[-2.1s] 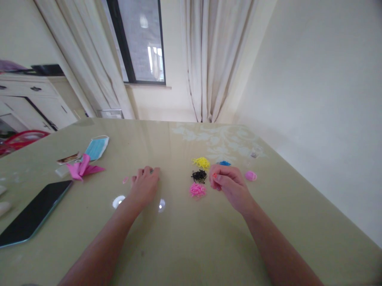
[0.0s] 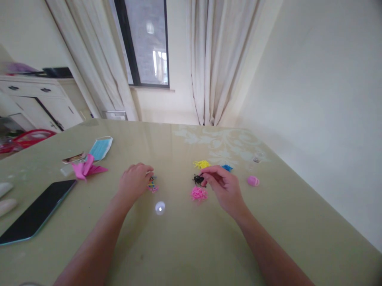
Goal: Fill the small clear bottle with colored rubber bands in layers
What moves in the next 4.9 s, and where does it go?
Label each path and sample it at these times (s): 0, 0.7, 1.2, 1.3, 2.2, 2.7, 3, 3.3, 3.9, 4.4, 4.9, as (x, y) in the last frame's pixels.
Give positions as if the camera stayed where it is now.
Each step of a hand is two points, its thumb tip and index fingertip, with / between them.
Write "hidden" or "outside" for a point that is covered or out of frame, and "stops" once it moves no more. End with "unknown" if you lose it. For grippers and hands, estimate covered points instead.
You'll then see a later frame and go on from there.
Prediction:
blue rubber band: hidden hidden (181, 174) (185, 177) (197, 178) (230, 163) (223, 168) (223, 168) hidden hidden hidden
left hand: (150, 171)/(153, 171) (159, 163)/(161, 162) (179, 170)/(179, 170) (184, 175)/(184, 176) (160, 169)/(162, 167) (146, 174)/(148, 176) (149, 170)/(149, 174) (150, 167)/(151, 167) (152, 174)/(156, 175) (156, 168)/(157, 169) (156, 168)/(157, 169)
right hand: (204, 174)/(201, 174) (205, 175)/(200, 176) (197, 179)/(196, 178) (193, 187)/(193, 181) (203, 180)/(199, 185) (230, 159)/(230, 160) (225, 166)/(225, 168) (225, 164)/(225, 167) (219, 163)/(218, 167) (215, 166)/(214, 169) (199, 178)/(198, 181)

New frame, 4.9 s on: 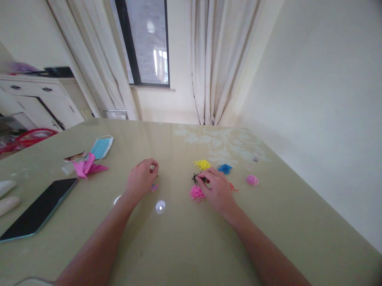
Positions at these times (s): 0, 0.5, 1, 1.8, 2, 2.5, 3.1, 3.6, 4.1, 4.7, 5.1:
yellow rubber band: (152, 168) (150, 170) (192, 181) (193, 179) (200, 178) (207, 166) hidden hidden hidden hidden hidden
black rubber band: hidden hidden hidden hidden hidden hidden (176, 176) (182, 176) (189, 182) (192, 177) (201, 174)
left hand: (156, 167)/(157, 168) (155, 165)/(155, 166) (188, 180)/(191, 181) (188, 180)/(190, 179) (177, 179)/(179, 177) (160, 176)/(166, 176) (174, 175)/(177, 178) (181, 177)/(184, 177) (187, 183)/(189, 184) (188, 176)/(184, 174) (198, 173)/(199, 171)
right hand: (198, 177)/(197, 180) (196, 179)/(196, 182) (190, 183)/(190, 179) (200, 180)/(196, 179) (206, 178)/(204, 175) (209, 163)/(207, 166) (205, 169)/(201, 170) (187, 180)/(187, 179) (191, 181)/(189, 183) (208, 169)/(201, 170) (215, 167)/(208, 170)

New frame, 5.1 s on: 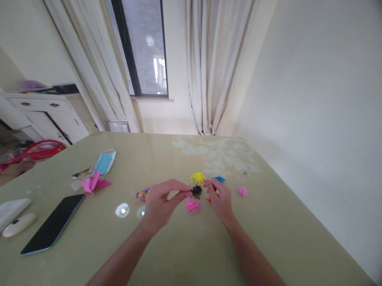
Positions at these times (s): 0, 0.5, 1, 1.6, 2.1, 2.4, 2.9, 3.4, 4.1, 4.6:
black rubber band: hidden hidden (173, 188) (190, 192) (191, 190) (196, 189) (195, 187) hidden hidden hidden
black rubber band: (157, 188) (157, 188) (157, 188) (157, 188) (157, 188) (163, 187) (174, 186) (185, 185) (197, 186) (197, 187)
left hand: (190, 191)/(191, 189) (177, 186)/(182, 183) (172, 187)/(176, 189) (190, 192)/(188, 192) (188, 191)/(188, 189) (160, 186)/(162, 183) (160, 186)/(163, 189) (182, 186)/(184, 185) (163, 180)/(167, 179) (149, 186)/(154, 185)
right hand: (208, 181)/(202, 183) (208, 181)/(203, 183) (204, 184)/(200, 185) (190, 194)/(189, 193) (193, 191)/(190, 191) (198, 188)/(196, 188) (198, 187)/(193, 187) (196, 187)/(191, 184) (199, 185)/(197, 187) (199, 185)/(198, 188)

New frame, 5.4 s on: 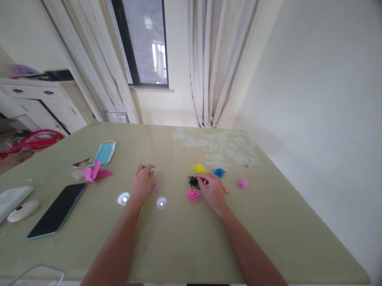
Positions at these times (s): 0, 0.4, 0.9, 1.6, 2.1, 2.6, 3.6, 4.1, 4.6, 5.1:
knotted black rubber band: hidden hidden hidden hidden hidden (171, 171) (176, 175) (182, 179) (189, 184) (190, 184)
left hand: (151, 170)/(155, 167) (158, 166)/(157, 166) (185, 182)/(182, 181) (168, 169)/(168, 169) (156, 175)/(157, 176) (169, 171)/(169, 172) (176, 175)/(175, 175) (182, 181)/(181, 178) (190, 186)/(191, 183) (190, 184)/(188, 184)
right hand: (199, 177)/(196, 179) (196, 180)/(193, 182) (189, 188)/(188, 181) (196, 181)/(192, 180) (195, 182)/(191, 181) (195, 185)/(193, 185) (194, 189)/(191, 188) (192, 189)/(191, 186) stops

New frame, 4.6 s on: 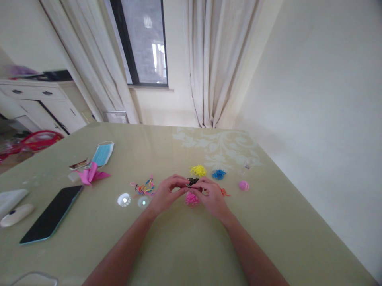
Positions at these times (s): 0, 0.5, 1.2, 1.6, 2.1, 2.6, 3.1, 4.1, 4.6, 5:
right hand: (190, 188)/(189, 189) (191, 189)/(188, 190) (191, 191)/(189, 192) (192, 189)/(190, 192) (193, 188)/(190, 188) (193, 186)/(191, 188) (192, 185)/(191, 186) (191, 184)/(190, 186) (192, 184)/(191, 181) (193, 182)/(191, 181)

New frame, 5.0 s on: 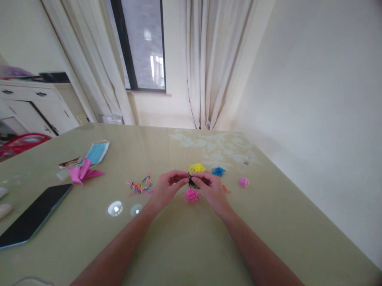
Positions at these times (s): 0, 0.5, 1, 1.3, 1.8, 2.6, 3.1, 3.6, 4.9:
knotted black rubber band: (190, 177) (190, 179) (191, 179) (191, 178) (191, 178) (190, 178) (190, 178) (190, 179) (197, 178)
left hand: (190, 180)/(189, 177) (189, 179)/(187, 178) (189, 179)/(191, 180) (189, 180)/(190, 179) (190, 179)/(189, 179) (188, 178)/(188, 179) (190, 176)/(188, 178) (189, 178)/(188, 179) (152, 176)/(155, 175)

